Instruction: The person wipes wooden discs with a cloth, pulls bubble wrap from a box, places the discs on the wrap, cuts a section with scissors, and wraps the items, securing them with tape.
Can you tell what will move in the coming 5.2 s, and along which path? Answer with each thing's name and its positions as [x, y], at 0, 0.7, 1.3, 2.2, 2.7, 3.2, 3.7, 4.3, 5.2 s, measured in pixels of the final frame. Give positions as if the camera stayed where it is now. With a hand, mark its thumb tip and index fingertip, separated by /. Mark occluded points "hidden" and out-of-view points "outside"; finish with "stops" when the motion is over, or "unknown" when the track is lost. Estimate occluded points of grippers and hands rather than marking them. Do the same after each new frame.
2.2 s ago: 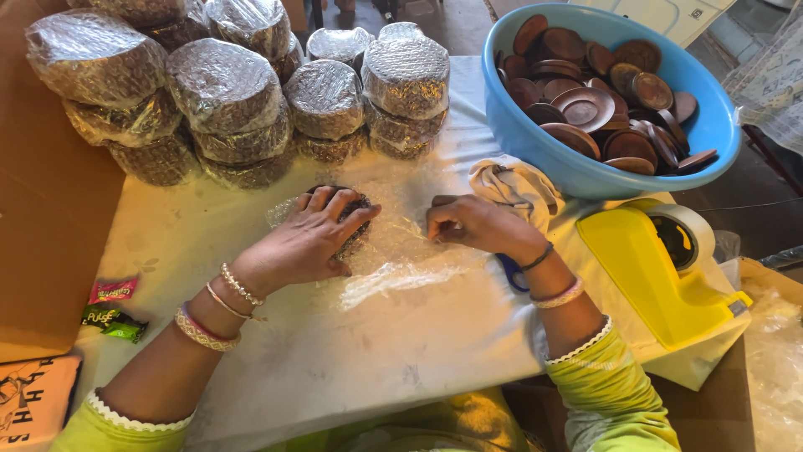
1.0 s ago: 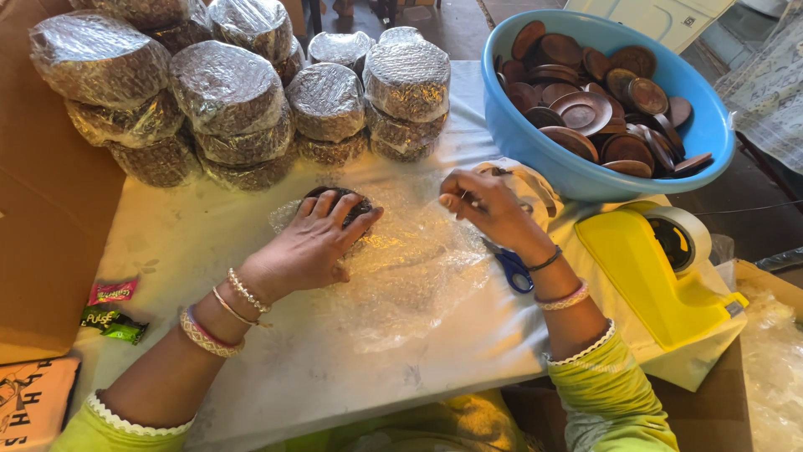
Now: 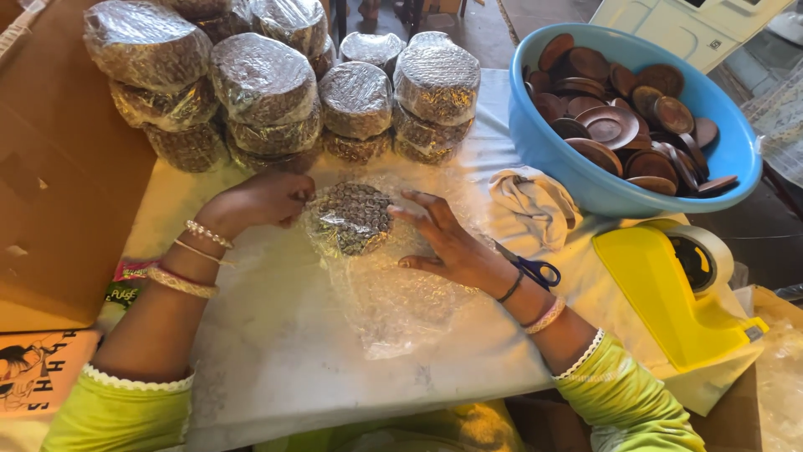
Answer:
stack of brown wooden discs: [350, 218] [353, 215] [352, 212] [300, 148] [394, 216] [417, 189] [379, 222] [380, 229] [388, 239]
clear bubble wrap sheet: [389, 264] [393, 250] [398, 234] [380, 271] [380, 276] [380, 276] [373, 261] [372, 263] [384, 264]
left hand: [298, 203]/[304, 204] [327, 213]/[351, 213] [343, 250]/[362, 174] [311, 202]/[314, 106] [389, 260]/[412, 168] [386, 227]/[367, 176] [338, 284]/[345, 221] [335, 281]/[350, 211] [378, 250]/[381, 207]
right hand: [402, 268]/[393, 208] [400, 264]/[388, 207] [403, 255]/[396, 198] [370, 286]/[350, 235] [440, 187]/[401, 177] [423, 201]/[425, 164] [401, 245]/[379, 215] [410, 271]/[369, 246] [423, 203]/[429, 174]

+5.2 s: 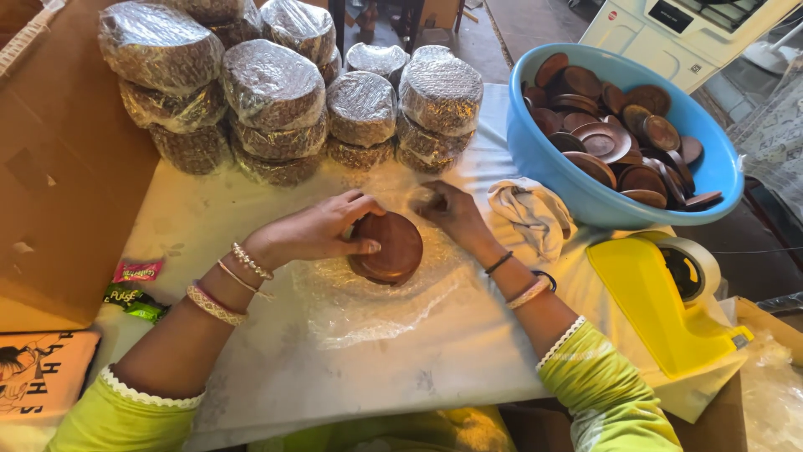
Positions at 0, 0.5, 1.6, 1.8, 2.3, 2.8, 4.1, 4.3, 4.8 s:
left hand: [377, 257]/[380, 216] [361, 210]/[366, 183] [392, 252]/[382, 206] [393, 242]/[387, 175] [374, 257]/[393, 253] [382, 290]/[405, 264] [376, 272]/[401, 219] [382, 274]/[406, 206] [374, 281]/[397, 262]
right hand: [420, 213]/[426, 184] [418, 202]/[431, 176] [421, 189]/[414, 186] [419, 240]/[401, 232] [441, 246]/[430, 233] [421, 207]/[416, 202] [412, 243]/[407, 207] [417, 248]/[411, 212] [426, 209]/[418, 205]

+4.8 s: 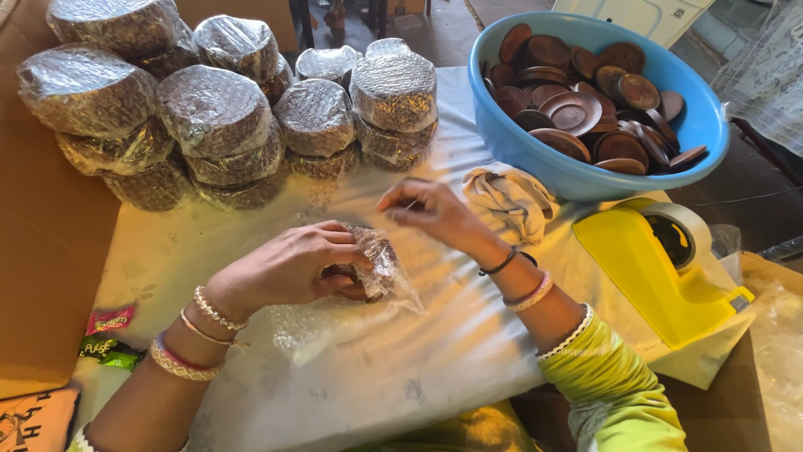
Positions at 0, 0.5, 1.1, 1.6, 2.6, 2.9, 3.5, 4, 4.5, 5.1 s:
stack of brown wooden discs: [360, 265] [354, 264] [349, 262] [347, 262] [347, 261] [352, 261] [343, 259] [347, 263] stops
clear bubble wrap sheet: [350, 290] [343, 296] [337, 293] [329, 291] [329, 288] [328, 285] [321, 276] [324, 284] [334, 284] [336, 284]
left hand: [348, 287]/[368, 265] [355, 292]/[373, 250] [337, 284]/[356, 264] [338, 284]/[359, 265] [349, 293]/[370, 274] [344, 290]/[372, 275] [303, 233]/[310, 220] [301, 219]/[290, 213] [339, 218]/[339, 214] [340, 222]/[344, 216]
right hand: [394, 206]/[386, 202] [374, 251]/[368, 238] [415, 290]/[372, 256] [388, 271]/[374, 258] [365, 244]/[360, 226] [383, 204]/[366, 198] [376, 262]/[338, 241] [379, 265]/[330, 241] [376, 264]/[341, 240] [373, 259]/[358, 217]

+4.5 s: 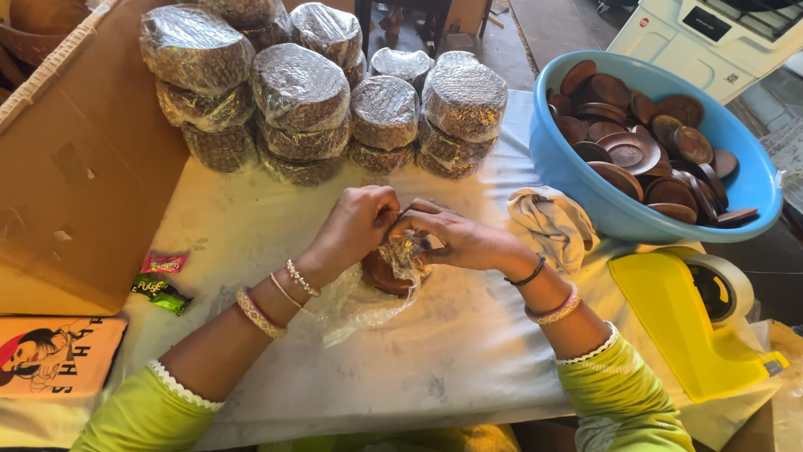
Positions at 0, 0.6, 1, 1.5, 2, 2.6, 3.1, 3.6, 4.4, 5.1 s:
left hand: [391, 215]/[392, 211] [393, 219]/[398, 214] [394, 221]/[398, 216] [411, 275]/[419, 253] [319, 284]/[349, 239] [378, 273]/[385, 266] [383, 223]/[388, 220] [390, 203]/[377, 214] [378, 207]/[379, 212] [392, 213]/[405, 172]
right hand: [419, 265]/[391, 235] [416, 260]/[410, 217] [414, 262]/[405, 238] [424, 256]/[399, 233] [413, 265]/[406, 244] [412, 264]/[412, 251] [413, 258]/[411, 225] [407, 259]/[394, 225] [408, 256]/[408, 224] [408, 259]/[392, 229]

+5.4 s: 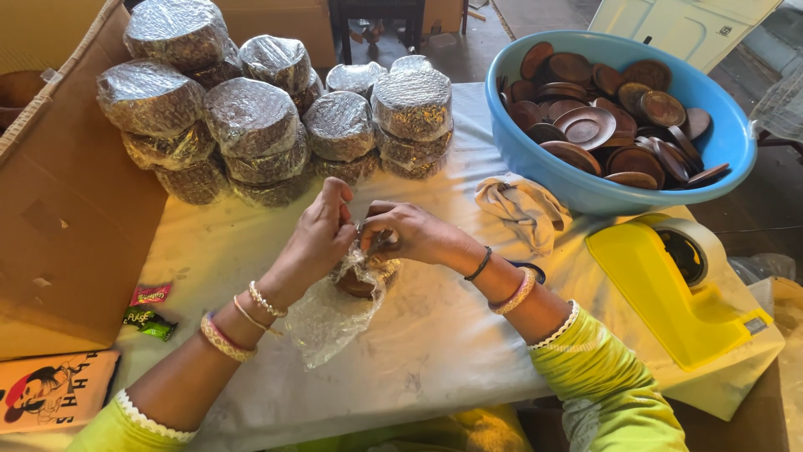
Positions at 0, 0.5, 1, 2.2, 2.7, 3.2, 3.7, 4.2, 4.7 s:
clear bubble wrap sheet: [341, 293] [355, 292] [353, 291] [354, 290] [358, 292] [356, 292] [363, 290] [355, 268] [354, 264]
left hand: [349, 223]/[345, 198] [361, 249]/[355, 231] [361, 251]/[346, 217] [371, 267]/[363, 253] [368, 269]/[365, 261] [368, 281]/[369, 266] [369, 286]/[365, 270] [363, 342]/[369, 284] [362, 307]/[367, 294]
right hand: [373, 260]/[365, 249] [371, 257]/[352, 211] [369, 261]/[361, 226] [371, 253]/[368, 231] [395, 258]/[372, 235] [386, 263]/[381, 252] [386, 265]/[351, 230] [381, 264]/[346, 243] [383, 265]/[348, 243]

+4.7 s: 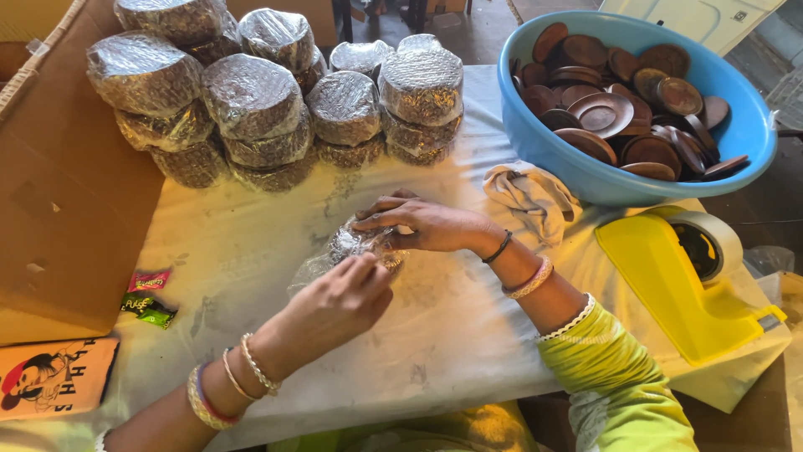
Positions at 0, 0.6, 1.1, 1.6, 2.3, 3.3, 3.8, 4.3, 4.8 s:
left hand: [365, 297]/[369, 284] [377, 257]/[373, 243] [378, 246]/[364, 221] [377, 241]/[355, 224] [304, 247]/[313, 236] [334, 242]/[336, 215] [313, 260]/[312, 257] [321, 256]/[324, 249] [276, 269]/[290, 237]
right hand: [385, 254]/[350, 231] [387, 252]/[373, 238] [385, 251]/[373, 233] [385, 257]/[364, 233] [378, 263]/[369, 232] [390, 255]/[365, 230] stops

